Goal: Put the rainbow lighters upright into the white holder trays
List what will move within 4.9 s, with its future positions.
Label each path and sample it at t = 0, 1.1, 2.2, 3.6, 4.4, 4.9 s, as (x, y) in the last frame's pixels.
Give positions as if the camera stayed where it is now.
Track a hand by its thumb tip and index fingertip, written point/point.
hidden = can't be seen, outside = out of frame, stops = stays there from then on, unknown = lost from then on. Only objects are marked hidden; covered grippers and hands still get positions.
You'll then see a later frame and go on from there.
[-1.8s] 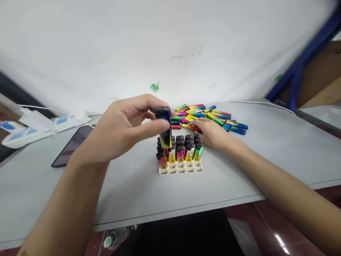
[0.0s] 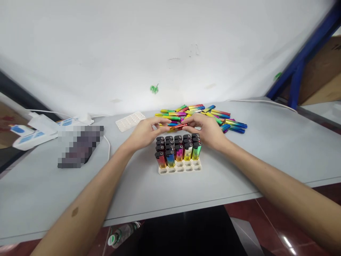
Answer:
red and gold lighter: (177, 127) (154, 131) (144, 123) (162, 106) (177, 155) (179, 157)
blue and gold lighter: hidden hidden hidden hidden (210, 139) (189, 116)
left hand: (170, 127)/(171, 124) (158, 114)/(158, 124) (143, 115)/(148, 120) (165, 109)/(166, 108) (185, 159)/(182, 154) (170, 122)/(171, 120)
right hand: (184, 127)/(182, 125) (188, 138)/(180, 128) (189, 132)/(186, 125) (200, 141)/(201, 135) (197, 134)/(197, 133) (199, 108)/(202, 112)

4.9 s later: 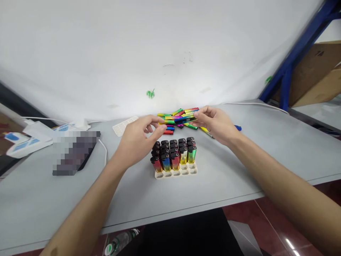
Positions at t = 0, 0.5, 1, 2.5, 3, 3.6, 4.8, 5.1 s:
blue and gold lighter: (184, 120) (170, 125) (136, 128) (140, 127) (141, 123) (183, 147) (184, 156) (185, 160)
left hand: (166, 127)/(167, 125) (163, 122)/(164, 125) (134, 113)/(142, 121) (139, 123)/(141, 125) (146, 121)/(144, 125) (182, 144)/(178, 133) (188, 161)/(184, 162) (182, 144)/(182, 148)
right hand: (193, 113)/(197, 117) (179, 127)/(181, 132) (202, 116)/(202, 120) (205, 118)/(207, 121) (204, 121)/(206, 118) (210, 110)/(205, 111) (203, 110)/(200, 112) (195, 115)/(192, 115)

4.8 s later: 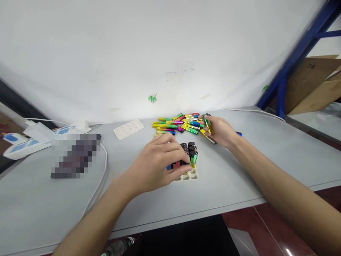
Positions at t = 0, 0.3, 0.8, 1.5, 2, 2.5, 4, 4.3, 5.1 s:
green and gold lighter: (207, 124) (201, 124) (175, 139) (143, 130) (143, 131) (147, 132) (184, 132) (201, 144) (196, 163)
left hand: (189, 166)/(186, 166) (184, 149)/(184, 153) (172, 134)/(174, 144) (136, 118)/(147, 132) (142, 125)/(144, 132) (144, 124)/(148, 134) (162, 125)/(167, 134) (163, 128)/(168, 138) (165, 130)/(169, 139)
right hand: (203, 116)/(201, 117) (196, 120)/(192, 120) (180, 140)/(176, 134) (199, 124)/(196, 123) (197, 126)/(194, 127) (195, 127)/(193, 128) (189, 124)/(189, 122) (199, 129)/(195, 127) (196, 164)/(189, 160)

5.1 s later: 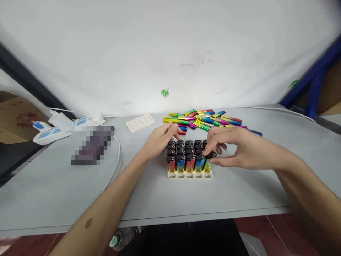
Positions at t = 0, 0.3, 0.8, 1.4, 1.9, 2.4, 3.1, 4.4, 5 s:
red and gold lighter: (180, 133) (180, 133) (170, 134) (167, 131) (166, 130) (167, 129) (168, 128) (171, 170) (171, 170)
left hand: (178, 125)/(181, 135) (177, 133)/(182, 131) (173, 136)/(171, 134) (168, 124)/(168, 139) (165, 125)/(168, 133) (166, 124)/(167, 132) (169, 124)/(170, 123) (185, 154)/(181, 147) (176, 135)/(178, 125)
right hand: (212, 163)/(205, 158) (208, 137)/(205, 137) (210, 126)/(210, 129) (208, 128)/(208, 130) (208, 128)/(207, 130) (207, 128)/(206, 131) (206, 129)/(205, 131) (205, 131)/(204, 133) (204, 133)/(202, 134)

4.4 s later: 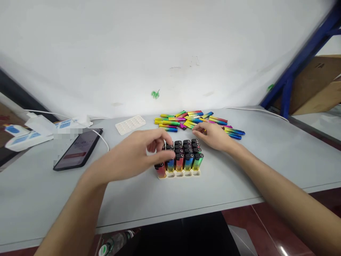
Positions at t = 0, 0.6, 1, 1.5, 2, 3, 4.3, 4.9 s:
blue and gold lighter: (169, 129) (169, 129) (167, 137) (157, 130) (149, 131) (147, 130) (171, 166) (169, 167)
left hand: (173, 153)/(170, 147) (166, 136)/(169, 126) (167, 137)/(165, 138) (161, 135)/(162, 132) (149, 122)/(152, 131) (149, 124)/(152, 124) (172, 168)/(173, 166) (171, 170)/(169, 168)

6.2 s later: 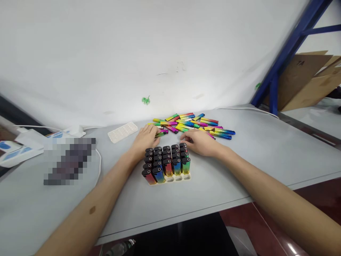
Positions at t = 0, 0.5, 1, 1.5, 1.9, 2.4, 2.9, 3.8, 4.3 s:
green and gold lighter: (158, 134) (147, 126) (147, 131) (149, 132) (149, 132) (148, 122) (173, 169) (169, 169) (169, 173)
left hand: (159, 137)/(159, 134) (150, 131)/(153, 127) (146, 125)/(147, 133) (145, 120)/(151, 134) (148, 126)/(152, 132) (151, 120)/(152, 123) (170, 174)/(172, 168) (172, 175)/(169, 169) (160, 133)/(162, 134)

